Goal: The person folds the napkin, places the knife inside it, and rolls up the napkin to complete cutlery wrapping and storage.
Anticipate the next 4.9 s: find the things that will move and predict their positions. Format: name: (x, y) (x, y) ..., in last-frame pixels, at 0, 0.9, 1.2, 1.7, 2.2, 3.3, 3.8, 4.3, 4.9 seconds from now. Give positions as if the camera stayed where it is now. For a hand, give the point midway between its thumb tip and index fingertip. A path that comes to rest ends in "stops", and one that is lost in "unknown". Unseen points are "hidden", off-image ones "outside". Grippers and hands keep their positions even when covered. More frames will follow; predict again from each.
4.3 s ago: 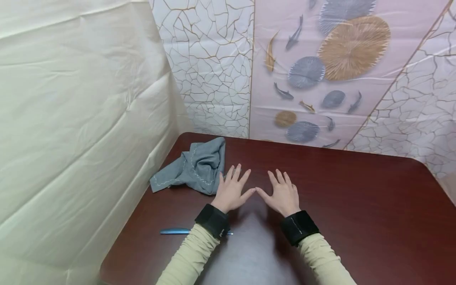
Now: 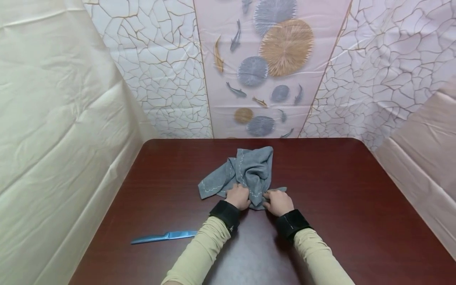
gray cloth napkin: (247, 174) (246, 175) (249, 177) (255, 180) (256, 181) (253, 183) (255, 199) (254, 208) (254, 208)
left hand: (253, 197) (240, 192) (232, 192) (216, 189) (216, 183) (239, 194) (240, 239) (236, 180) (242, 179)
right hand: (267, 199) (271, 189) (295, 183) (324, 189) (322, 184) (259, 172) (263, 176) (260, 184) (261, 192)

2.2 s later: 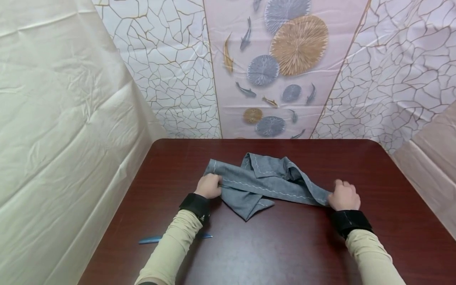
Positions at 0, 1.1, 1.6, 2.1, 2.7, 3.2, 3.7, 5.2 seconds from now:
gray cloth napkin: (265, 184) (262, 187) (264, 203) (264, 212) (262, 212) (266, 214) (268, 220) (269, 211)
left hand: (224, 185) (248, 197) (248, 243) (244, 183) (250, 181) (245, 176) (241, 172) (230, 187)
right hand: (336, 188) (268, 174) (273, 178) (269, 187) (270, 195) (281, 206) (287, 219) unknown

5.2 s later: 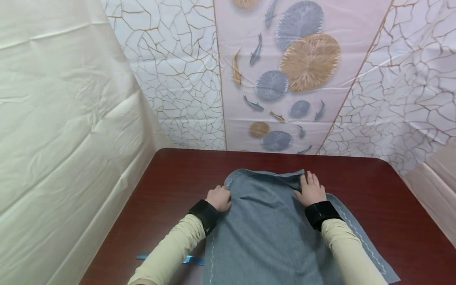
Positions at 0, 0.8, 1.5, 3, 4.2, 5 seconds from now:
gray cloth napkin: (274, 228) (274, 230) (266, 226) (266, 229) (265, 225) (272, 220)
left hand: (233, 201) (234, 184) (231, 214) (225, 175) (221, 163) (232, 195)

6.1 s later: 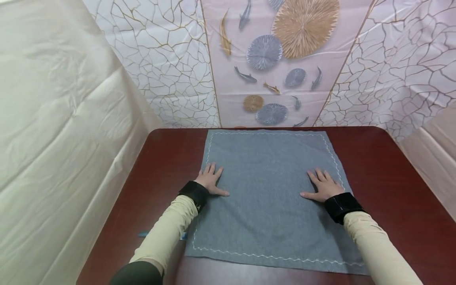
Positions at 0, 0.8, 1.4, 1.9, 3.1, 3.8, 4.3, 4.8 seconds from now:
gray cloth napkin: (269, 190) (271, 193) (271, 195) (271, 195) (274, 196) (280, 193) (277, 199) (275, 195)
left hand: (230, 180) (220, 204) (203, 241) (198, 251) (221, 220) (231, 222) (238, 218) (244, 215)
right hand: (308, 183) (313, 196) (312, 214) (311, 214) (229, 216) (252, 193) (267, 179) (280, 168)

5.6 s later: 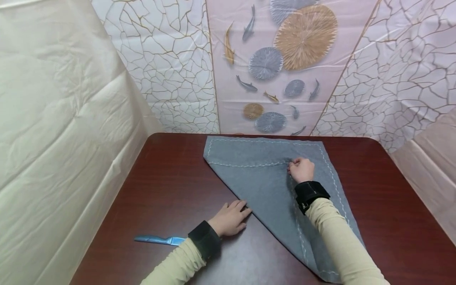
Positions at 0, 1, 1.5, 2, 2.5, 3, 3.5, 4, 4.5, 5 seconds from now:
gray cloth napkin: (278, 195) (288, 182) (292, 177) (294, 173) (296, 171) (297, 175) (295, 174) (281, 177) (271, 180) (261, 184)
left hand: (253, 215) (267, 209) unknown
right hand: (295, 162) (319, 149) (324, 142) (328, 138) (331, 134) (321, 153) (302, 184) (298, 188) (293, 190) (284, 191)

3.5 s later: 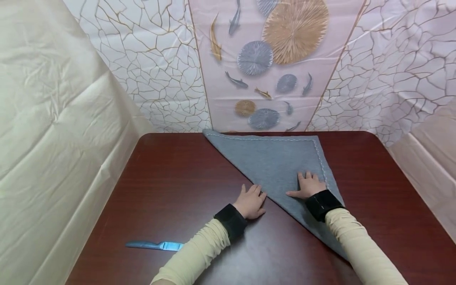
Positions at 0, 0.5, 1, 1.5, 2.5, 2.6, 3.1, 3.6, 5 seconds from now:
gray cloth napkin: (289, 173) (275, 176) (264, 179) (254, 184) (255, 191) (255, 191) (254, 197) stops
shiny blue knife: (163, 245) (163, 245) (163, 245) (163, 245) (163, 245) (163, 245) (163, 245) (162, 252) (191, 227)
left hand: (270, 201) (270, 210) (269, 219) (265, 228) (212, 209) (205, 208) (198, 217) (176, 230) (191, 228)
right hand: (297, 183) (293, 187) (287, 189) (278, 190) (319, 221) (323, 223) (326, 232) stops

